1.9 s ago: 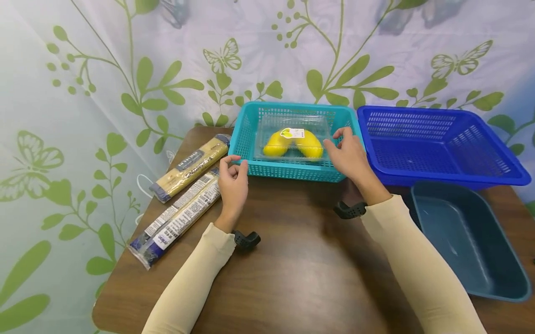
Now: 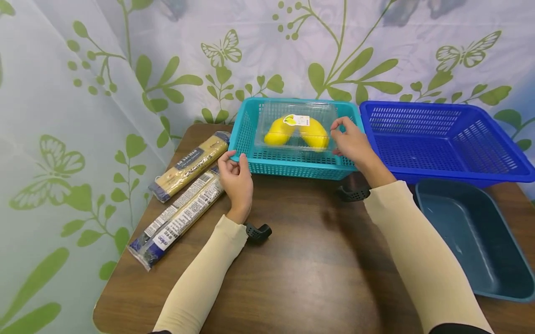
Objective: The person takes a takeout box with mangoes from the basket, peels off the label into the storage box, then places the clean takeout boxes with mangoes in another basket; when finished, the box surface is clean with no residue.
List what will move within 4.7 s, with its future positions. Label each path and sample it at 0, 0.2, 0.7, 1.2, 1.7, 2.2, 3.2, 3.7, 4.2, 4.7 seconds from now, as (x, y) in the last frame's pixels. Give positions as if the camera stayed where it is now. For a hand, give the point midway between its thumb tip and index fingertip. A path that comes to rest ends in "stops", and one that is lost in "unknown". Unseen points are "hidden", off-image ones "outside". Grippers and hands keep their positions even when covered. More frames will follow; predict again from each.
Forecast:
clear takeout box with two mangoes: (296, 126) (298, 119) (307, 119) (319, 138) (336, 165) (341, 193) (330, 228) stops
white and yellow sticker label: (297, 121) (300, 112) (309, 110) (321, 130) (337, 158) (342, 184) (331, 222) (328, 218) stops
left hand: (243, 152) (243, 151) (243, 148) (242, 152) (243, 151) (243, 152) (243, 152) (243, 152) (249, 167) (288, 210)
right hand: (336, 128) (340, 123) (356, 125) (373, 143) (396, 168) (404, 200) (381, 242) (378, 239) stops

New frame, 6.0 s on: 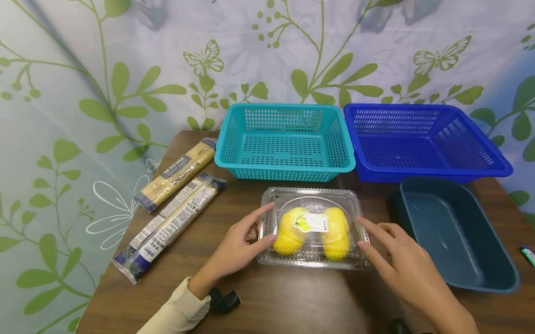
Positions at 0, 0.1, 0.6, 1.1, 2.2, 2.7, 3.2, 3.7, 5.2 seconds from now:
white and yellow sticker label: (311, 223) (311, 223) (310, 223) (311, 224) (311, 224) (311, 225) (311, 225) (313, 225) (332, 225)
right hand: (362, 232) (360, 228) (330, 225) (325, 226) (323, 227) (324, 228) (321, 227) (322, 229) (346, 225)

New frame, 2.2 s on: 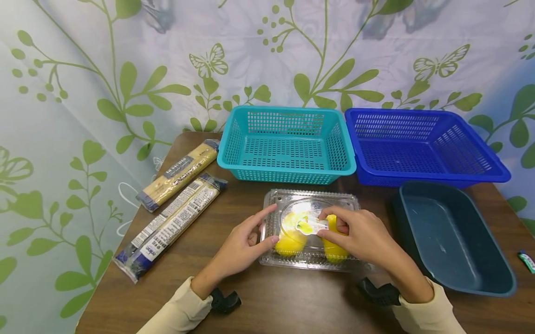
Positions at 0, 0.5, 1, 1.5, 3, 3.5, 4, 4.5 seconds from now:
white and yellow sticker label: (312, 225) (312, 226) (312, 226) (313, 227) (332, 227) (374, 221) (432, 229) (433, 242)
right hand: (324, 229) (324, 229) (321, 229) (323, 230) (346, 227) (389, 224) (449, 233) (453, 242)

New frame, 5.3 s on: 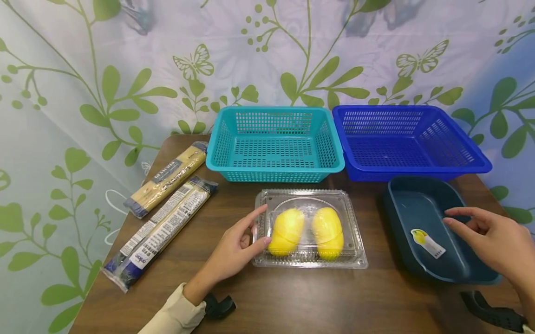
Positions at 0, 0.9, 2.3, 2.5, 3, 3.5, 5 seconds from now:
clear takeout box with two mangoes: (308, 229) (308, 229) (308, 228) (308, 227) (305, 226) (312, 217) (349, 134)
left hand: (272, 223) (271, 224) (271, 223) (271, 223) (267, 220) (268, 216) (311, 122)
right hand: (453, 218) (458, 158) (455, 165) stops

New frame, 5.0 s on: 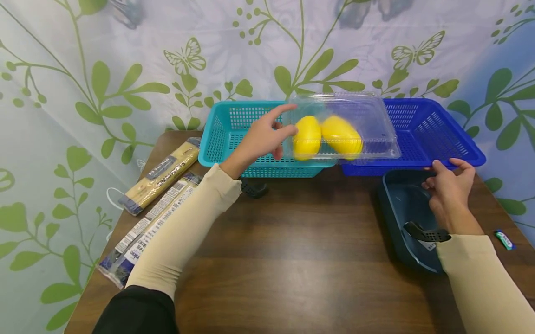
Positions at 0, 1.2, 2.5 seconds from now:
clear takeout box with two mangoes: (341, 128) (384, 119) (390, 134)
left hand: (303, 116) (358, 99) (377, 121)

